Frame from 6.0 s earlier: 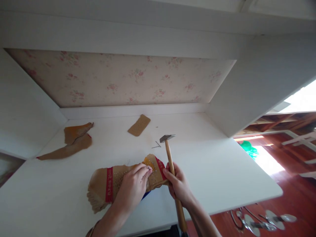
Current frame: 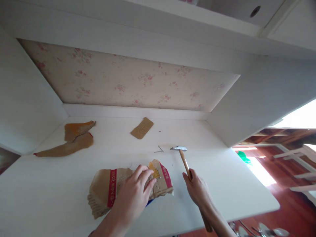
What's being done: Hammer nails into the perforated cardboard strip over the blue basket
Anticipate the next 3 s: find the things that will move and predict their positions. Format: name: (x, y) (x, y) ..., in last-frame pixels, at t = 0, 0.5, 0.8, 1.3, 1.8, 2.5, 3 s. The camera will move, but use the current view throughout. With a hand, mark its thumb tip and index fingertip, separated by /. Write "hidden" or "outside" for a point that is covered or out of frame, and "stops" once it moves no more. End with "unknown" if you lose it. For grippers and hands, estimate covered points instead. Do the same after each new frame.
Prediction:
small metal nail: (158, 152) (158, 152) (158, 154) (157, 158) (156, 165) (155, 173) (156, 174)
left hand: (153, 179)/(154, 175) (153, 152)/(150, 156) (160, 152)/(159, 151) (158, 148)/(159, 151) (156, 167)/(159, 166) (155, 173)/(156, 174) (155, 174)/(157, 175)

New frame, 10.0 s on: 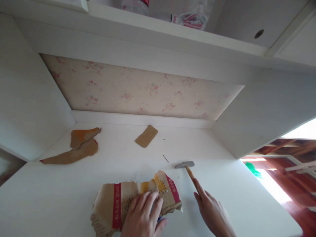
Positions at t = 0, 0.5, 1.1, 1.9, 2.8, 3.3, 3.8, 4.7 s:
wooden-handled hammer: (195, 184) (193, 181) (191, 179) (186, 173) stops
small metal nail: (166, 159) (166, 159) (166, 159) (165, 158) (170, 177) (170, 187) (162, 174) (159, 180)
left hand: (165, 214)/(162, 200) (159, 209)/(161, 199) (159, 205)/(161, 196) (159, 205)/(161, 195) (157, 202)/(161, 197) (157, 201)/(159, 195) (164, 178)/(166, 182) (160, 180)/(161, 182)
right hand: (198, 193)/(193, 178) (196, 193)/(191, 177) (195, 193)/(190, 179) (167, 163)/(167, 160) (177, 177)/(172, 178) (172, 176)/(169, 175) (177, 172)/(173, 167) (189, 180)/(183, 180)

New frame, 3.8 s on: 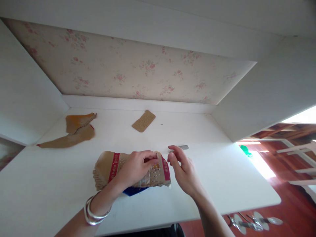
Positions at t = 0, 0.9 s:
right hand: (171, 154)/(167, 150) (183, 161)/(178, 162)

